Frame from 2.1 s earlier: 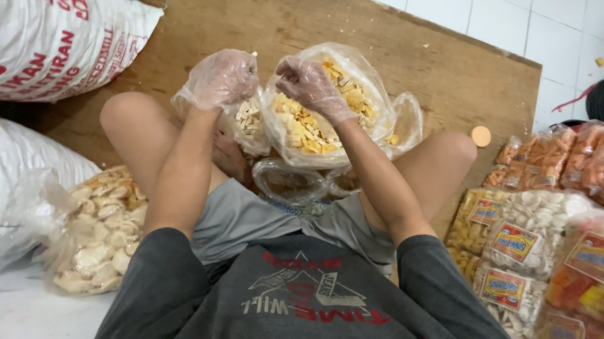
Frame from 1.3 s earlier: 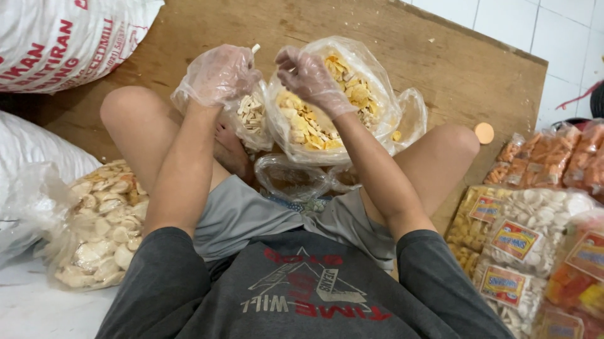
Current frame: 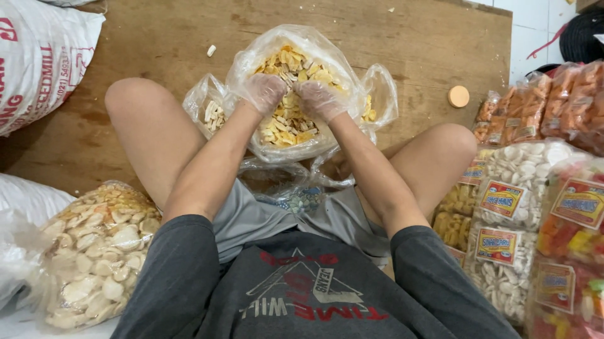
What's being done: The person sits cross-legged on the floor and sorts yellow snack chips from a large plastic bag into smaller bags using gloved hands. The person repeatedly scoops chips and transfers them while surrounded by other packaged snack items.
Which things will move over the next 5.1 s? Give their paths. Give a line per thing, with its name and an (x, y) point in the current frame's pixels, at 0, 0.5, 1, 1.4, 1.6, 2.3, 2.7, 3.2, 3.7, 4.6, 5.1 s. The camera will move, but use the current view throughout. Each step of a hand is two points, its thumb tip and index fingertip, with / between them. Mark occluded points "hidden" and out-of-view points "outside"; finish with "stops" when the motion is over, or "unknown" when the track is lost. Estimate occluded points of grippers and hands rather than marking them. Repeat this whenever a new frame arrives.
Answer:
red snack chip: hidden hidden hidden (285, 115) (285, 115) (285, 115) (285, 115) (285, 115) (285, 115) (285, 115) (295, 86)
left hand: (272, 88)/(273, 96) (275, 89)/(270, 98) (269, 92)/(269, 98) (269, 96)/(268, 99) (270, 101)/(272, 103) (291, 115)/(288, 115) (292, 114)/(288, 120) (296, 117)/(293, 126) (300, 129)/(300, 126) (277, 85)/(274, 88) (291, 105)/(289, 111)
right hand: (303, 101)/(295, 90) (298, 98)/(293, 87) (293, 102)/(284, 87) (291, 112)/(277, 107) (303, 116)/(283, 119) (299, 102)/(293, 93) (296, 98)/(299, 99) (303, 87)/(273, 58) (285, 91)/(274, 79) (297, 78)/(291, 80) (301, 85)/(291, 88)

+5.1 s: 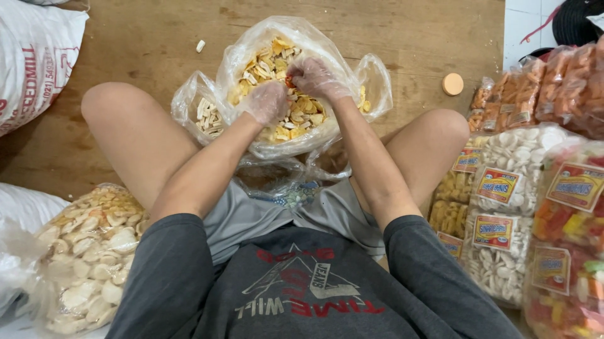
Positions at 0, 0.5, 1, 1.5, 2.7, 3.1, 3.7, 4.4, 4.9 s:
red snack chip: (290, 82) (291, 78) (309, 94) (434, 148) hidden hidden hidden hidden hidden
left hand: (286, 100)/(283, 106) (288, 84)/(290, 90) (287, 85)/(292, 82) (353, 126)/(349, 126) (318, 85)/(317, 88) (277, 90)/(285, 94) (286, 108)/(291, 105) (272, 69)/(271, 77) (203, 76)/(201, 78)
right hand: (295, 79)/(285, 83) (296, 77)/(287, 81) (302, 79)/(296, 84) (370, 122)/(362, 127) (338, 94)/(342, 106) (299, 101)/(296, 105) (299, 105)/(300, 107) (284, 79)/(296, 91) (215, 86)/(222, 91)

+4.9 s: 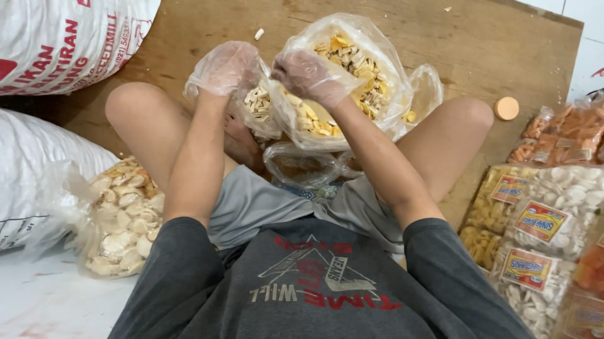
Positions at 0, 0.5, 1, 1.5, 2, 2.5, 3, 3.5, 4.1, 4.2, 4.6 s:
left hand: (260, 61)/(258, 62) (257, 64)/(258, 66) (307, 71)/(311, 75) (319, 72)/(315, 86) (325, 76)/(325, 82) (413, 69)/(420, 81) (458, 67)/(453, 84) (432, 65)/(430, 72) (330, 67)/(332, 67) (321, 70)/(320, 65) (315, 81)/(307, 88)
right hand: (271, 72)/(276, 78) (278, 64)/(279, 72) (333, 72)/(331, 79) (321, 98)/(322, 104) (332, 84)/(337, 97) (455, 85)/(448, 104) (482, 100)/(480, 109) (472, 89)/(462, 92) (369, 77)/(364, 88) (353, 83)/(353, 91) (317, 89)/(325, 101)

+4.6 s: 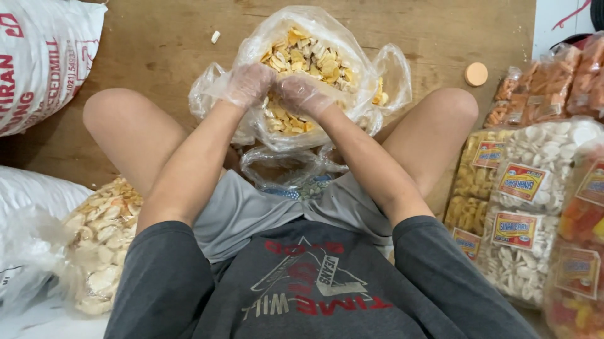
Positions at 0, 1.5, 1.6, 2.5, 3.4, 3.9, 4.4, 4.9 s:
left hand: (273, 84)/(265, 92) (271, 69)/(272, 76) (275, 66)/(277, 73) (401, 53)/(396, 57) (404, 51)/(400, 57) (322, 40)/(317, 50) (262, 83)/(261, 91) (266, 85)/(262, 91)
right hand: (274, 93)/(285, 104) (307, 79)/(306, 86) (311, 77)/(309, 83) (426, 71)/(423, 67) (420, 60)/(422, 61) (356, 50)/(356, 53) (330, 68)/(327, 70) (337, 73)/(319, 55)

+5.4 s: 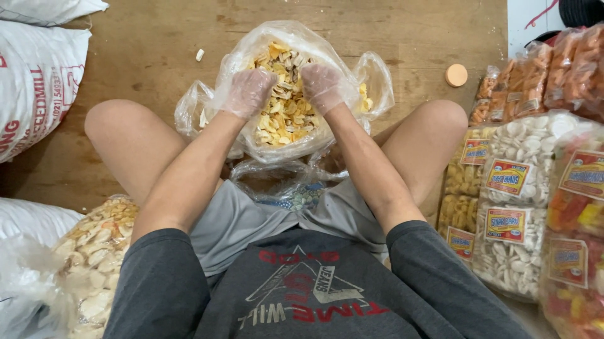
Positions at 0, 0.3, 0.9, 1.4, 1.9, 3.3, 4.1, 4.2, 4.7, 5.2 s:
small bunch of round yellow chips: hidden (278, 79) (273, 55) (275, 54) (271, 54) hidden hidden hidden hidden hidden
left hand: (266, 77)/(263, 93) (267, 85)/(273, 84) (279, 61)/(273, 42) (274, 62)/(274, 43) (264, 59)/(265, 54) (401, 49)/(388, 58) (324, 39)/(326, 44) (303, 46)/(305, 54) (257, 89)/(263, 92) (267, 98)/(267, 101)
right hand: (308, 78)/(312, 83) (290, 80)/(286, 77) (277, 61)/(278, 50) (283, 48)/(279, 51) (291, 56)/(293, 58) (409, 57)/(405, 68) (358, 56)/(363, 60) (339, 59)/(341, 66) (293, 81)/(276, 74) (292, 83)/(290, 87)

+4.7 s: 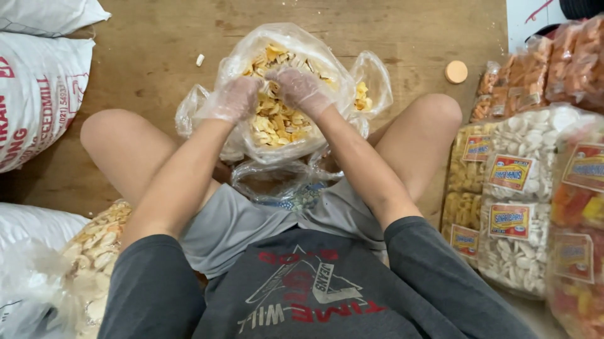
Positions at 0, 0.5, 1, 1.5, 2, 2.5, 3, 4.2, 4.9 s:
left hand: (251, 96)/(257, 99) (262, 104)/(262, 106) (261, 104)/(265, 105) (257, 88)/(265, 96) (304, 67)/(311, 71) (389, 49)/(379, 56) (392, 49)/(384, 58) (278, 68)/(276, 76) (272, 111)/(273, 118)
right hand: (287, 87)/(269, 81) (287, 88)/(285, 92) (293, 88)/(291, 88) (299, 74)/(299, 78) (356, 63)/(357, 65) (395, 62)/(399, 61) (407, 65)/(403, 64) (307, 74)/(306, 73) (292, 107)/(294, 109)

